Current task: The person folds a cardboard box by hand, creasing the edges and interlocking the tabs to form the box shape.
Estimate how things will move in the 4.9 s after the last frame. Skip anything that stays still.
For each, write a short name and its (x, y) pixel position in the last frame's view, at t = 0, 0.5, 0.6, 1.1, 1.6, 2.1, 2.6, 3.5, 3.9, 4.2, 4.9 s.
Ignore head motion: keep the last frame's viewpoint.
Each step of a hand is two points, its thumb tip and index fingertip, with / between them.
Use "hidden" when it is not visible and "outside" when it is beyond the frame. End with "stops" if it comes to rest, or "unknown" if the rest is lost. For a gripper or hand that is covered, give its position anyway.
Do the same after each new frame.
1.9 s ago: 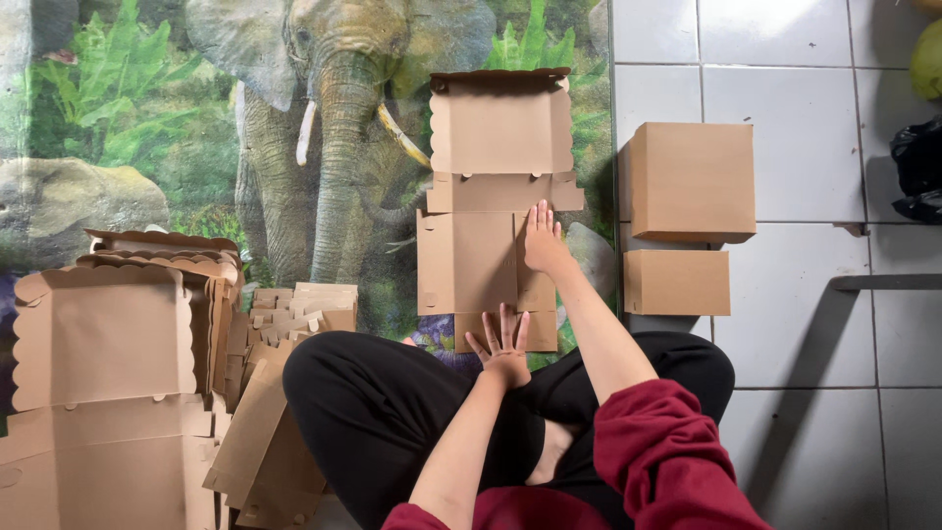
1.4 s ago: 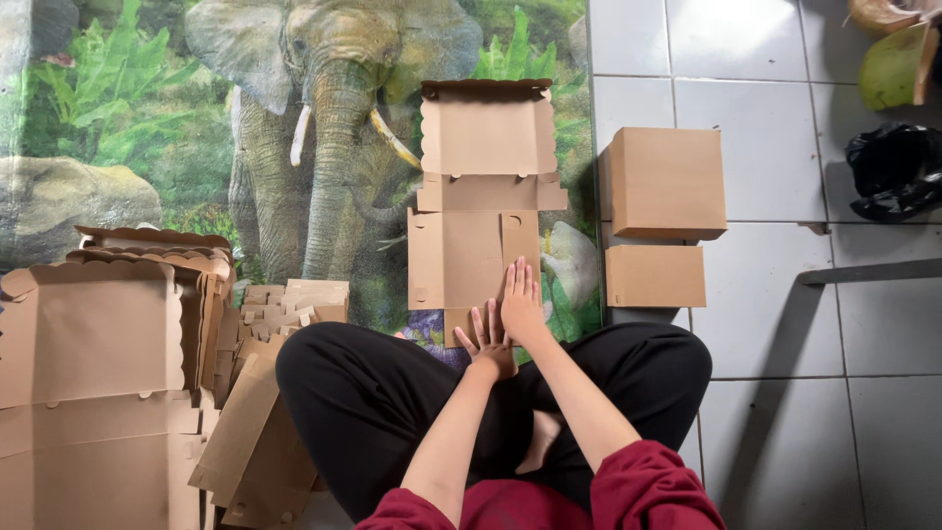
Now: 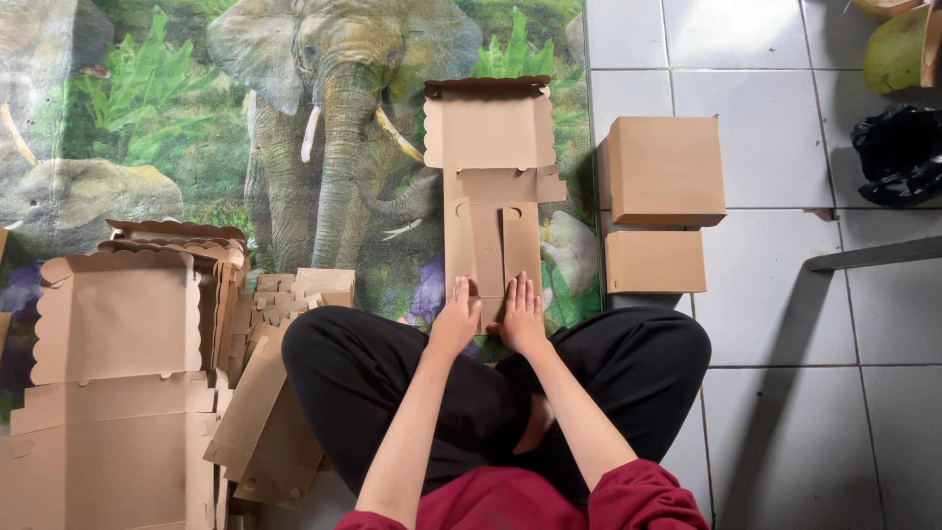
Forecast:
brown cardboard box with scalloped lid: (490, 203) (489, 199) (488, 198) (481, 188) (476, 181) (477, 180) (471, 177) (480, 196) stops
left hand: (475, 301)/(465, 279) (473, 325)/(474, 292) (473, 328)/(477, 297) (482, 316)/(469, 312) (477, 306)/(473, 304) (475, 314)/(476, 302) (474, 302)/(471, 309) (476, 349)/(477, 340) (473, 352)/(474, 347) (474, 355)/(474, 350) (478, 344)/(481, 337)
right hand: (487, 326)/(514, 281) (495, 311)/(477, 274) (484, 304)/(459, 279) (473, 284)/(446, 254) (464, 238)/(443, 212) (459, 216)/(440, 179) (455, 222)/(441, 188) (466, 291)/(447, 261) (469, 329)/(449, 286) (469, 341)/(449, 297) (495, 288)/(464, 260)

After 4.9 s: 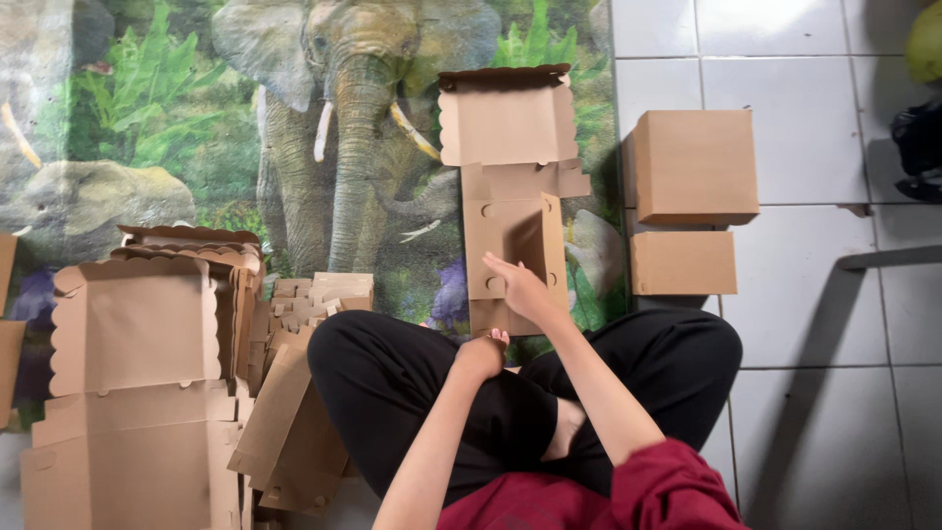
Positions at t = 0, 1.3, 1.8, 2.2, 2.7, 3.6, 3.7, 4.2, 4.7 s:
brown cardboard box with scalloped lid: (511, 199) (517, 235) (517, 235) (513, 204) (512, 216) (516, 215) (516, 214) (511, 210) (508, 210)
left hand: (503, 346)/(505, 338) (399, 353)/(390, 360) (429, 313)/(421, 313) (486, 346)/(499, 321) (480, 359)/(486, 338) (513, 352)/(490, 308) (512, 352)/(489, 307) (514, 349)/(487, 305) (514, 361)/(489, 304)
right hand: (521, 289)/(489, 261) (775, 455)/(786, 448) (897, 509)/(895, 499) (835, 497)/(827, 490) (586, 310)/(573, 286) (552, 280)/(553, 260) (558, 267)/(567, 246) (556, 259)/(543, 219) (553, 236)/(544, 195)

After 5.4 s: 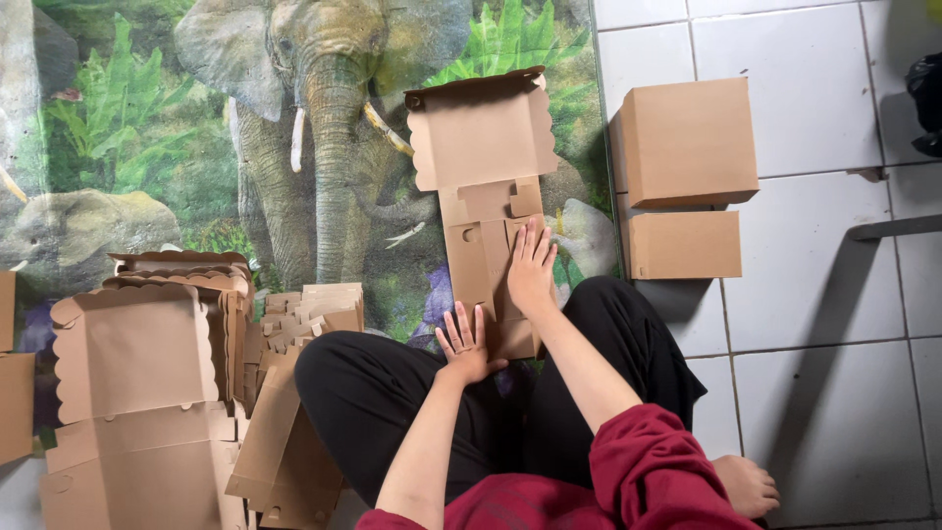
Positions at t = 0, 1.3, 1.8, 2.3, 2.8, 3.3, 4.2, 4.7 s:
brown cardboard box with scalloped lid: (490, 215) (488, 229) (488, 218) (475, 228) stops
left hand: (508, 364)/(478, 308) (448, 320)/(444, 319) (425, 307)/(430, 303) (452, 329)/(451, 327) (447, 323)/(444, 325) (450, 320)/(451, 322) (464, 332)/(460, 328) (461, 341)/(458, 321)
right hand: (527, 255)/(522, 226) (478, 359)/(459, 322) (470, 359)/(486, 345) (468, 330)/(478, 340) (470, 364)/(468, 340) (465, 335)/(458, 322) (466, 332)/(465, 327) (471, 316)/(463, 312)

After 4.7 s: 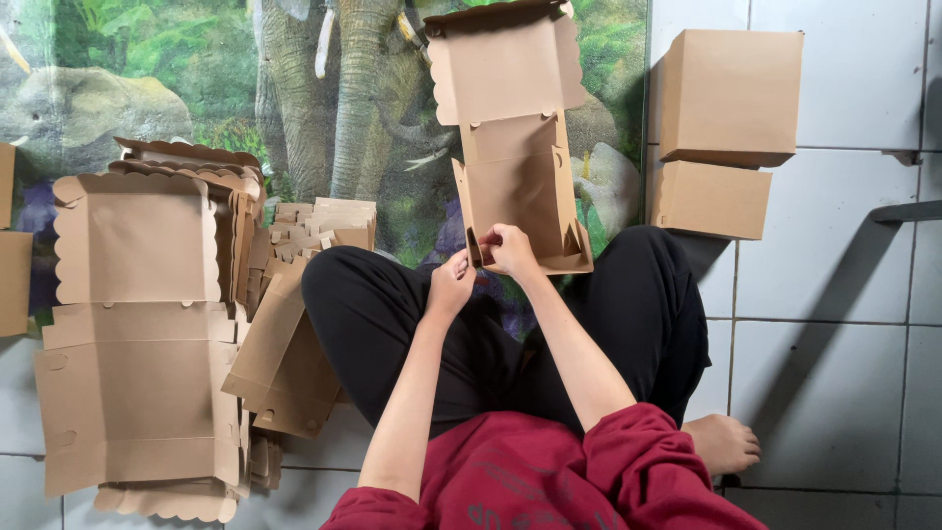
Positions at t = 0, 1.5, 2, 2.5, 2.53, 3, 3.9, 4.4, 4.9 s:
brown cardboard box with scalloped lid: (511, 150) (498, 154) (495, 150) (497, 160) (497, 160) (488, 150) stops
left hand: (476, 266)/(475, 247) (497, 258)/(489, 238) (522, 267)/(516, 260) (533, 301)/(522, 287) (528, 300)/(521, 287) (502, 284)/(497, 281) (510, 260)/(507, 251) (511, 260)/(510, 253) (527, 267)/(525, 257)
right hand: (486, 247)/(479, 243) (543, 268)/(557, 258) (537, 251)/(551, 238) (537, 251)/(544, 265) (540, 250)/(545, 263) (549, 229)/(543, 235) (510, 250)/(518, 253) (510, 250)/(517, 254) (520, 249)/(525, 254)

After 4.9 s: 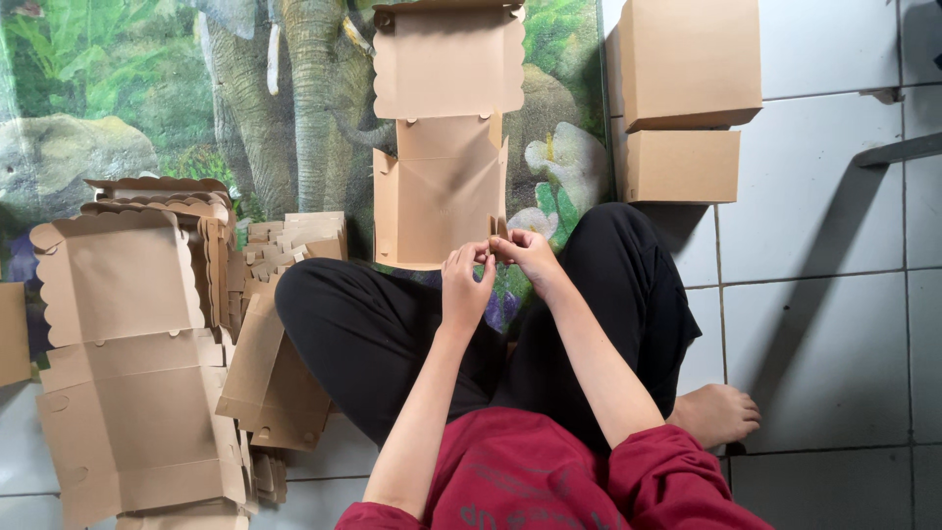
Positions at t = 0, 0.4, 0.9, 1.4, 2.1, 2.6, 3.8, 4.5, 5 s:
brown cardboard box with scalloped lid: (445, 147) (448, 148) (445, 148) (447, 150) (446, 149) (447, 150) (453, 154) (458, 150) (465, 154)
left hand: (492, 259)/(488, 249) (495, 262)/(491, 253) (498, 269)/(492, 254) (496, 258)/(491, 246) (500, 256)/(492, 259) (498, 254)/(492, 257) (390, 204)/(398, 202) (412, 197)/(408, 187) (412, 201)/(410, 189)
right hand: (486, 242)/(493, 245) (500, 244)/(504, 248) (497, 241)/(500, 255) (491, 243)/(505, 262) (503, 236)/(509, 254) (505, 235)/(505, 250) (504, 222)/(509, 252) (404, 149)/(415, 131) (427, 147)/(426, 140)

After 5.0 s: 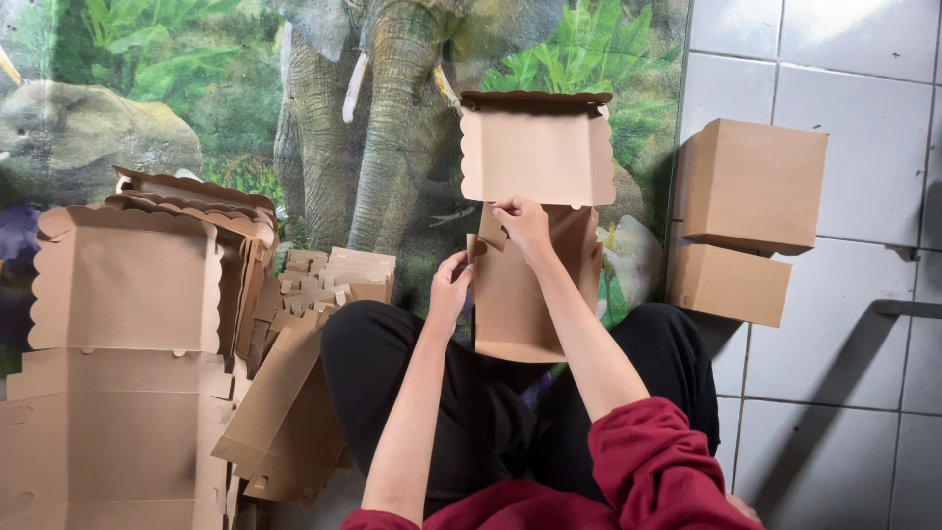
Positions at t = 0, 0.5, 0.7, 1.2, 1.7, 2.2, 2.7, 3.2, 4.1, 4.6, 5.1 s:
brown cardboard box with scalloped lid: (534, 230) (536, 245) (535, 248) (531, 254) (533, 254) (533, 251) (528, 251) (529, 251) (535, 264) (534, 266) (537, 257)
left hand: (473, 266)/(470, 251) (476, 271)/(476, 255) (478, 268)/(476, 256) (481, 266)/(474, 267) (480, 266)/(472, 274) (474, 262)/(473, 263) (476, 265)/(476, 265) (483, 265)/(476, 266) (479, 292)/(470, 276) (471, 366)/(472, 321) (466, 352)/(474, 321)
right hand: (495, 213)/(494, 206) (493, 255)/(495, 248) (487, 263)/(491, 255) (485, 280)/(489, 272) (480, 266)/(483, 261) (482, 261)/(484, 253) (475, 265)/(477, 258) (480, 264)/(485, 255) (587, 305)/(601, 289) (592, 284)/(596, 275) (599, 282)/(606, 268)

